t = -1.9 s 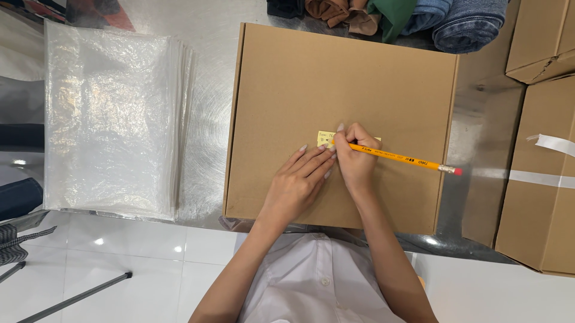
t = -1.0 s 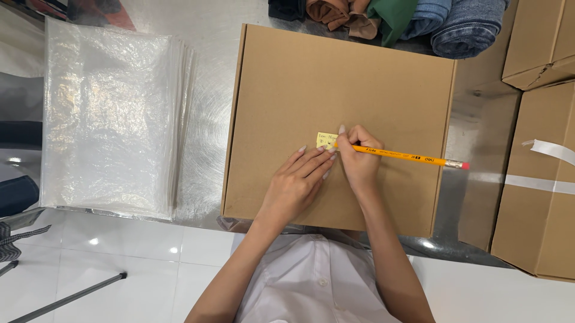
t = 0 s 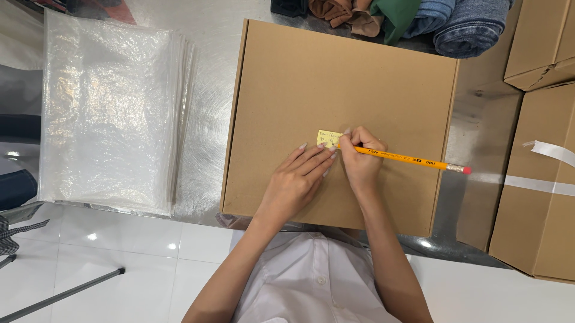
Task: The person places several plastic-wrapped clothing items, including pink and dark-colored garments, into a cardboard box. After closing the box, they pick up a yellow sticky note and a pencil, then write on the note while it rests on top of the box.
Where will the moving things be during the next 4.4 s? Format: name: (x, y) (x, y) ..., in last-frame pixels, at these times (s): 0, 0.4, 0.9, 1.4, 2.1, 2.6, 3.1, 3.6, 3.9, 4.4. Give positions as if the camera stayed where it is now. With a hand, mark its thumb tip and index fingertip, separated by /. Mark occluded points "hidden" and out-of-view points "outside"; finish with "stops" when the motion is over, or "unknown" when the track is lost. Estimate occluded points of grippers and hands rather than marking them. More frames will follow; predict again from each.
yellow pencil with pink eraser: (401, 158) (404, 158) (403, 162) (407, 159) (407, 159) (409, 161) (422, 159) (416, 162) (417, 163) (421, 163)
right hand: (347, 137)/(355, 153) (353, 134)/(357, 151) (353, 135)/(358, 153) (354, 135)/(360, 152) (355, 136)/(359, 154) (357, 137)/(361, 153) (363, 134)/(370, 152) (361, 133)/(369, 154) (364, 136)/(370, 155) (366, 134)/(371, 154)

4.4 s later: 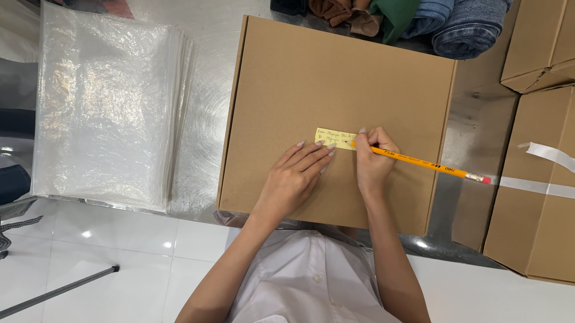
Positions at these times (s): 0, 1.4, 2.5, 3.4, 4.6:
yellow pencil with pink eraser: (417, 161) (421, 163) (426, 161) (430, 165) (436, 166)
left hand: (321, 170)/(332, 158) (346, 178)/(345, 150) stops
right hand: (363, 133)/(368, 152) (366, 139)/(372, 154) (370, 135)/(375, 153) (373, 140)/(381, 156) (380, 140)/(386, 156)

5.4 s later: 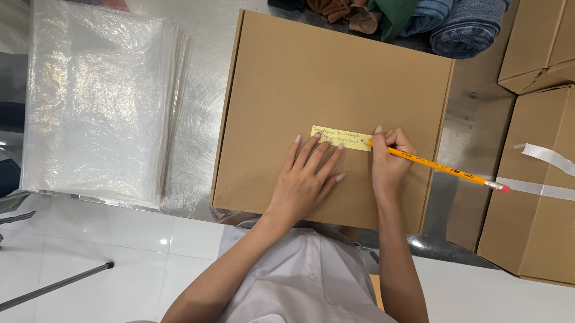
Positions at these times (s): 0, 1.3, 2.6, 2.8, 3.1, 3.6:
yellow pencil with pink eraser: (434, 165) (441, 167) (403, 188) (385, 181) (349, 145) (278, 173)
left hand: (342, 176)/(342, 148) (343, 175)/(343, 148) (337, 162)/(341, 148) (342, 178)/(345, 166) (338, 185)/(340, 185) (287, 187)/(293, 202)
right hand: (378, 132)/(385, 152) (382, 138)/(390, 155) (411, 131)/(398, 127) (394, 139)/(410, 128) (356, 145)/(407, 115) (336, 146)/(347, 129)

